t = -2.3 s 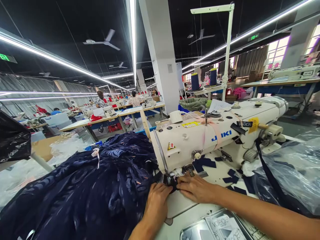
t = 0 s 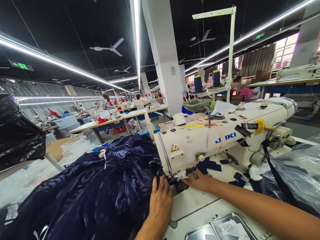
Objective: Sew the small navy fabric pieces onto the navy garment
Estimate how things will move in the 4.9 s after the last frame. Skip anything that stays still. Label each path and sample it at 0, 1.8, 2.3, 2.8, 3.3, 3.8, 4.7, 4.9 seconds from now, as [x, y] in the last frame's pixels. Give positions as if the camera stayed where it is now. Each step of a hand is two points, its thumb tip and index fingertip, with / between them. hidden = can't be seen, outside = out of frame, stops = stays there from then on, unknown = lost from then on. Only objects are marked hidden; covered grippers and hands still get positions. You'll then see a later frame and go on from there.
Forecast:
navy patterned garment: [98, 190] [98, 205] [106, 189] [114, 173] [104, 185] [97, 195] stops
small navy fabric piece: [173, 181] [178, 186] hidden hidden hidden hidden hidden hidden
left hand: [167, 192]/[170, 187] [171, 201]/[176, 191] unknown
right hand: [182, 178]/[178, 181] [187, 184]/[181, 184] [189, 183]/[186, 183] [218, 160]/[215, 161] [195, 184]/[192, 186] [189, 191]/[187, 191] [186, 189]/[184, 194] [188, 192]/[186, 198]

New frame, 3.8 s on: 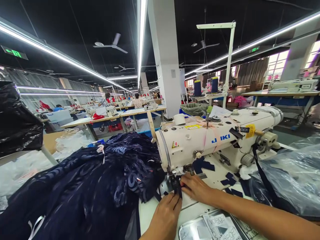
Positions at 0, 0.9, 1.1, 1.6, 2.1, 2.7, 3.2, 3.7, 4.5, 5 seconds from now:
navy patterned garment: [95, 188] [95, 189] [96, 189] [95, 187] [97, 188] [96, 181] [96, 183] [95, 189] [96, 180] [96, 182]
small navy fabric piece: [179, 181] [174, 181] [175, 182] [174, 181] stops
left hand: [172, 211]/[183, 200] [170, 213]/[180, 207] [172, 209]/[182, 204] [174, 201]/[182, 193] [174, 194]/[181, 189] [163, 195]/[175, 191] [167, 192]/[177, 186] [164, 194]/[176, 188] [164, 199]/[175, 191] [162, 194]/[174, 188]
right hand: [184, 188]/[182, 188] [181, 186]/[180, 190] [183, 189]/[181, 194] [184, 184]/[176, 184] [187, 183]/[175, 182] [182, 187]/[178, 187] [180, 186]/[177, 185] [181, 185]/[177, 188] [181, 188]/[178, 189] [182, 189]/[175, 186]

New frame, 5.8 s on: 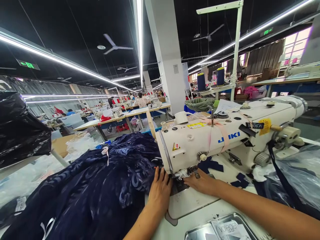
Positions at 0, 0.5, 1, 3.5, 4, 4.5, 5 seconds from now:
navy patterned garment: [99, 188] [101, 186] [101, 188] hidden [98, 179] [96, 191] [93, 197]
small navy fabric piece: hidden hidden hidden hidden [194, 173] [188, 188] [180, 184]
left hand: [170, 188]/[171, 180] [169, 185]/[174, 179] [168, 181]/[174, 180] unknown
right hand: [186, 181]/[183, 183] [185, 182]/[183, 182] [184, 180]/[182, 180] [237, 183]/[233, 182] [198, 188]/[194, 185] [193, 187]/[192, 190] [188, 188]/[187, 194]

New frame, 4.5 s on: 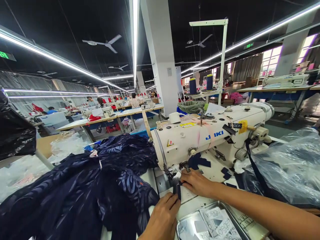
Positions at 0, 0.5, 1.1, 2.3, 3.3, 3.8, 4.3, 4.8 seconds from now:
navy patterned garment: [89, 190] [85, 196] [88, 194] [88, 193] [92, 185] stops
small navy fabric piece: [179, 183] [172, 181] [174, 181] [170, 178] stops
left hand: [168, 219]/[182, 203] [171, 219]/[180, 208] [171, 211]/[180, 203] [171, 196]/[178, 192] [161, 192]/[171, 188] [162, 195]/[173, 187] [164, 197]/[173, 188] [160, 197]/[172, 185]
right hand: [184, 183]/[183, 186] [179, 184]/[178, 188] [180, 183]/[179, 187] [183, 180]/[172, 183] [179, 186]/[173, 187] [180, 185]/[174, 187] [180, 186]/[177, 188] [179, 188]/[173, 185]

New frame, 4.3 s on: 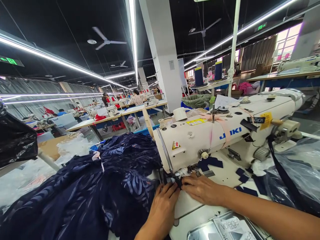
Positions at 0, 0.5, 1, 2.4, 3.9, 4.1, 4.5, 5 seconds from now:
navy patterned garment: [93, 190] [93, 192] [91, 197] [92, 201] hidden [127, 163] [106, 182] [96, 193]
small navy fabric piece: hidden hidden hidden hidden [244, 169] [241, 169] [204, 174] [191, 182]
left hand: [172, 202]/[181, 191] [167, 202]/[180, 188] [169, 191]/[176, 183] [168, 183]/[174, 177] unknown
right hand: [189, 189]/[185, 192] [188, 192]/[181, 188] [183, 173]/[178, 173] [185, 180]/[182, 180] [252, 176]/[258, 183] [246, 189]/[246, 189] [208, 180]/[207, 184] [196, 186]/[194, 186]

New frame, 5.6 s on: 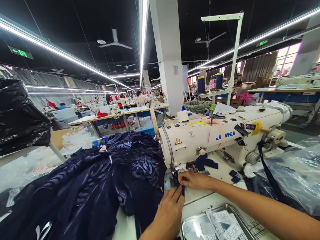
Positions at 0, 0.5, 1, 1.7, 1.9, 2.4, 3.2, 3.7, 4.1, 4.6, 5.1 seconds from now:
navy patterned garment: [98, 187] [100, 187] [101, 186] [102, 185] [102, 184] [101, 181] [100, 180] [103, 177] [101, 178] [99, 182] [101, 182]
left hand: [175, 211]/[184, 204] [175, 209]/[184, 200] [178, 198]/[186, 190] [179, 192]/[183, 187] [179, 191]/[183, 186] [166, 189]/[177, 185] [169, 190]/[179, 185] [167, 188]/[177, 183] [165, 184]/[175, 179] [166, 182]/[170, 175] [166, 182]/[171, 176]
right hand: [183, 183]/[182, 186] [186, 188]/[182, 191] [187, 182]/[178, 181] [189, 179]/[177, 178] [187, 178]/[177, 179] [185, 186]/[179, 184] [186, 187]/[179, 185] [185, 187]/[178, 183] unknown

